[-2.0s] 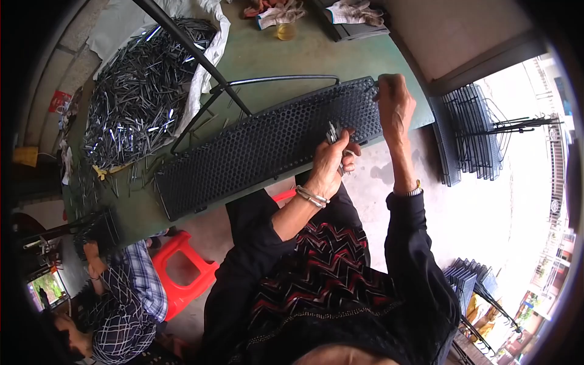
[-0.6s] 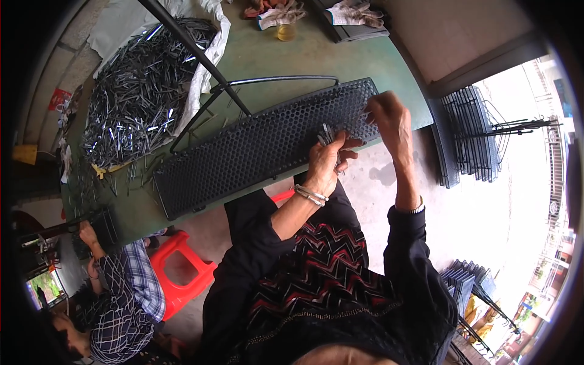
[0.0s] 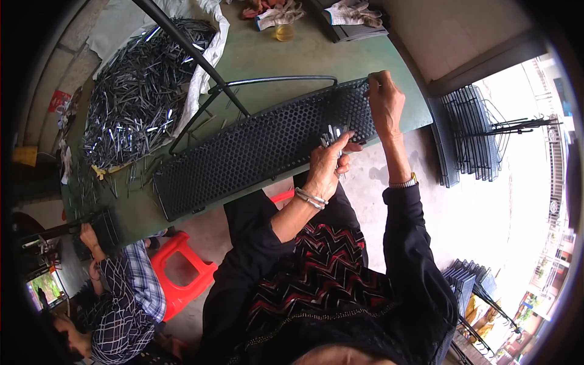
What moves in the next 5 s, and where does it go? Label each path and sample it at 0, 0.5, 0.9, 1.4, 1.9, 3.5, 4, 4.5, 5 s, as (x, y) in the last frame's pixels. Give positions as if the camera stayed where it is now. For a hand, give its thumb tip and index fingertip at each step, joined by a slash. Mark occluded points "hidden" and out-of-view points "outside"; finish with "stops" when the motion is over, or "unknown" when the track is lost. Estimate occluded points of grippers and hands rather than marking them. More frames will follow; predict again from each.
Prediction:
bunch of thin metal strips: (333, 136) (330, 137) (335, 136) (334, 133) (334, 137) (336, 141) (340, 143) (339, 138) (344, 146)
left hand: (348, 135)/(353, 136) (346, 135)/(351, 135) (349, 131)/(353, 133) (349, 130)/(354, 132) (346, 133)/(353, 138) (349, 139)/(355, 146) (351, 141)/(360, 144) (351, 138)/(361, 145) (359, 146)/(366, 151)
right hand: (374, 78)/(373, 80) (359, 112)/(363, 112) (386, 79)/(387, 80) (367, 87)/(371, 83) (389, 90)/(388, 92) (392, 94)/(391, 96) (378, 85)/(379, 83) (376, 96)/(378, 91) (367, 118)/(367, 122)

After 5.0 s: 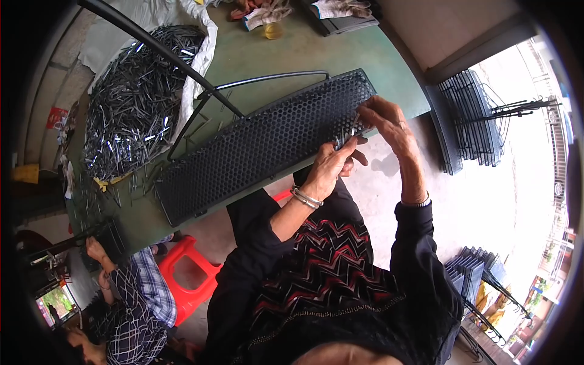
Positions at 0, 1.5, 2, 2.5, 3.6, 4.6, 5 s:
right hand: (363, 109)/(363, 113) (379, 97)/(377, 98) (376, 73)/(376, 74) (375, 78)/(374, 77) (353, 131)/(354, 133) (385, 83)/(383, 84) (382, 75)/(382, 76)

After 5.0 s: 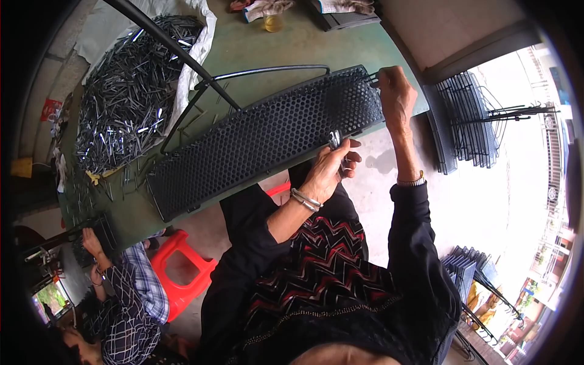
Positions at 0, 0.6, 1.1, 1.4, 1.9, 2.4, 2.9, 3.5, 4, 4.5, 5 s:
right hand: (383, 73)/(384, 73) (374, 73)/(374, 74) (366, 77)/(367, 73) (369, 85)/(372, 79) (368, 76)/(370, 74) (355, 121)/(354, 120) (392, 78)/(393, 80) (374, 85)/(377, 82) (353, 136)/(354, 135) (379, 74)/(382, 76) (376, 72)/(379, 74)

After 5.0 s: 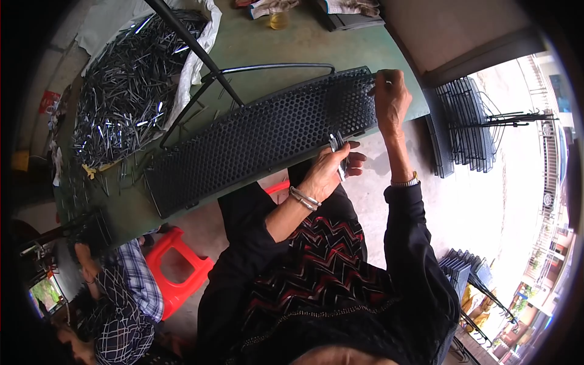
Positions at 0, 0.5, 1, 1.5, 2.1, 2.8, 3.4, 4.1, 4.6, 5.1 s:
bunch of thin metal strips: (338, 145) (338, 144) (336, 147) (334, 148) (334, 147) (330, 146) (323, 143) (328, 142) (334, 150) (334, 142)
left hand: (349, 143)/(359, 147) (351, 143)/(360, 148) (346, 145)/(353, 148) (347, 146)/(354, 149) (346, 146)/(352, 150) (345, 145)/(351, 149) (343, 138)/(348, 140) (348, 142)/(354, 148) stops
right hand: (380, 75)/(383, 77) (378, 76)/(382, 78) (379, 77)/(382, 78) (377, 77)/(380, 78) (374, 77)/(378, 78) (365, 78)/(366, 76) (349, 125)/(348, 122) (382, 98)/(379, 99) (387, 82)/(388, 82) (378, 82)/(378, 82)

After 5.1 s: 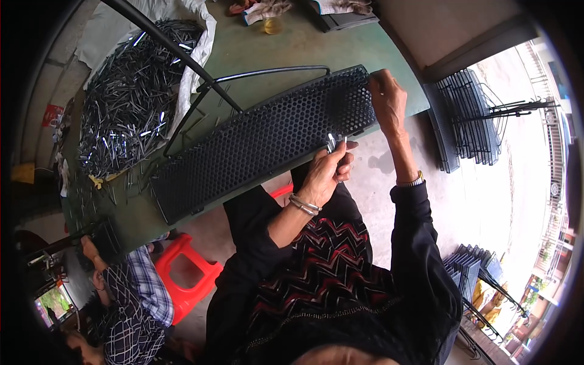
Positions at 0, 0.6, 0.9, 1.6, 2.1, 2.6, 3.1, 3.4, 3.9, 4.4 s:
right hand: (374, 79)/(374, 79) (370, 81)/(371, 79) (372, 88)/(375, 86) (358, 132)/(359, 135) (395, 83)/(396, 84) (392, 79)/(393, 79) (383, 81)/(384, 81) (378, 83)/(378, 82) (354, 126)/(353, 126) (352, 132)/(351, 134)

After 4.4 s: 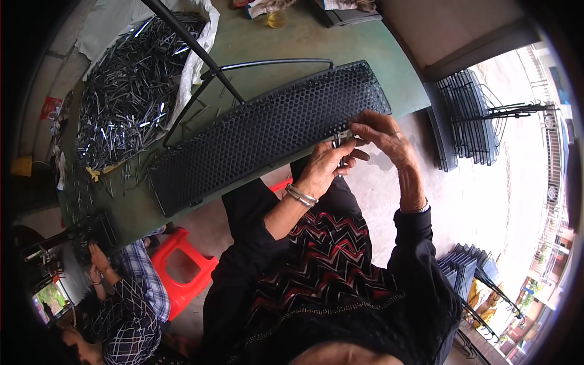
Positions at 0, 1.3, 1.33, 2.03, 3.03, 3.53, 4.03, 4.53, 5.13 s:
left hand: (354, 140)/(360, 142) (343, 136)/(355, 141) (342, 137)/(354, 141) stops
right hand: (354, 126)/(354, 128) (391, 77)/(392, 77) (390, 77)/(392, 77) (387, 75)/(387, 73) (378, 81)/(378, 79) (385, 80)/(383, 76) (379, 85)/(382, 79) (368, 119)/(367, 119) (399, 85)/(398, 83)

